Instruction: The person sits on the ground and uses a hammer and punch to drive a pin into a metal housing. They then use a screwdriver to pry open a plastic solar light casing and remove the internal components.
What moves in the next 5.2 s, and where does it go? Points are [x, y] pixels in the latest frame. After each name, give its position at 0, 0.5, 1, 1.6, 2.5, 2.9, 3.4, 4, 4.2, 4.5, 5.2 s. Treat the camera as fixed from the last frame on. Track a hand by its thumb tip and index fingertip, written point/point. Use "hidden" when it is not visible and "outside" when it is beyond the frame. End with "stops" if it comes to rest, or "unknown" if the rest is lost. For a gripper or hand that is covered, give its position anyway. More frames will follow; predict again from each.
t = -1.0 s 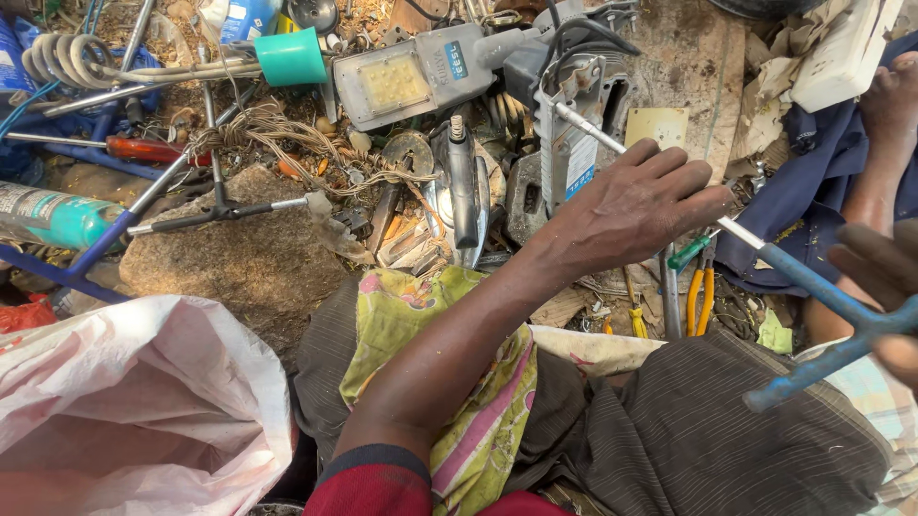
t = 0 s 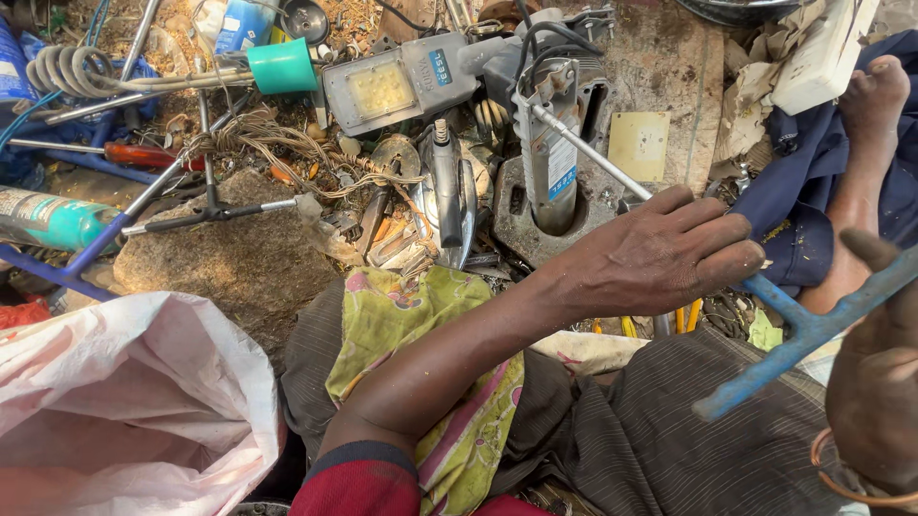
blue T-handle socket wrench: [755, 284] [731, 270] [717, 246] [721, 232] [717, 243] [758, 290] [735, 287] [721, 284] [713, 281] [712, 272] [705, 287]
left hand: [728, 271]/[751, 253] [709, 252]/[717, 237] [689, 231]/[698, 215] [696, 225]/[703, 208] [684, 227]/[699, 208] [723, 268]/[763, 257] [710, 277]/[727, 257] [692, 262]/[706, 247] [689, 262]/[701, 247] [690, 262]/[708, 240] [701, 262]/[708, 247]
right hand: [822, 326]/[837, 274] [816, 343]/[828, 297] [783, 375]/[786, 330] [837, 338]/[807, 305] [830, 361]/[772, 327] [737, 355]/[728, 324] [811, 387]/[825, 302] [839, 333]/[866, 282] [723, 412]/[759, 356] [758, 405]/[812, 345] [779, 382]/[825, 335]

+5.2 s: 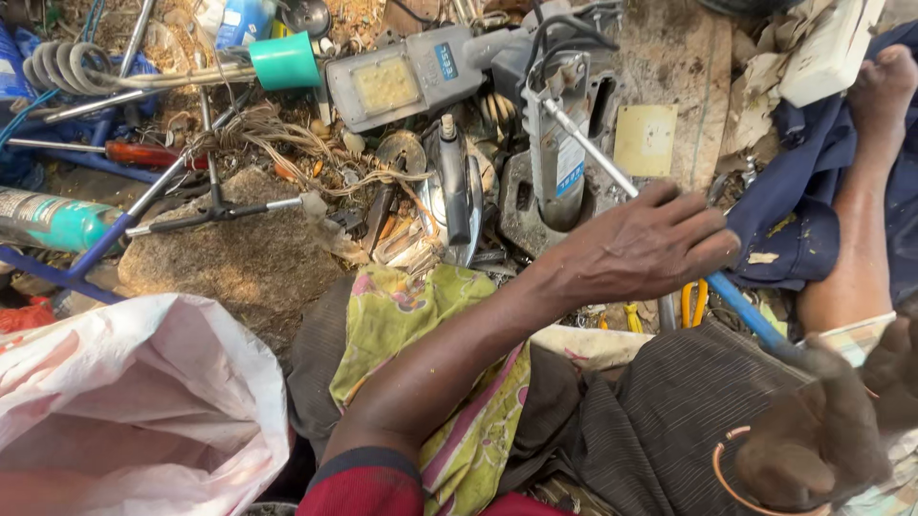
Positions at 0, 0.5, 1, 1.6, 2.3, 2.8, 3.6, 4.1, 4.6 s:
blue T-handle socket wrench: [719, 282] [743, 260] [745, 259] [734, 267] [734, 260] [729, 267] [668, 171] [587, 60] [744, 254]
grey metal housing with blue label and black cable: [559, 143] [559, 143] [559, 143] [559, 143] [559, 143] [559, 143] [554, 89] [544, 208] [544, 208]
left hand: [713, 257]/[720, 241] [715, 252]/[733, 232] [708, 245]/[735, 231] [708, 252]/[729, 237] [700, 241]/[724, 230] [703, 246]/[726, 230] [643, 167]/[665, 127] [582, 82]/[579, 36] [716, 219]/[740, 207]
right hand: [796, 378]/[842, 331] [786, 347]/[822, 308] [812, 344]/[840, 312] [794, 360]/[816, 323] [792, 366]/[831, 318] [773, 360]/[810, 311] [607, 135]/[578, 124] [708, 212]/[697, 215] [744, 288]/[761, 271]

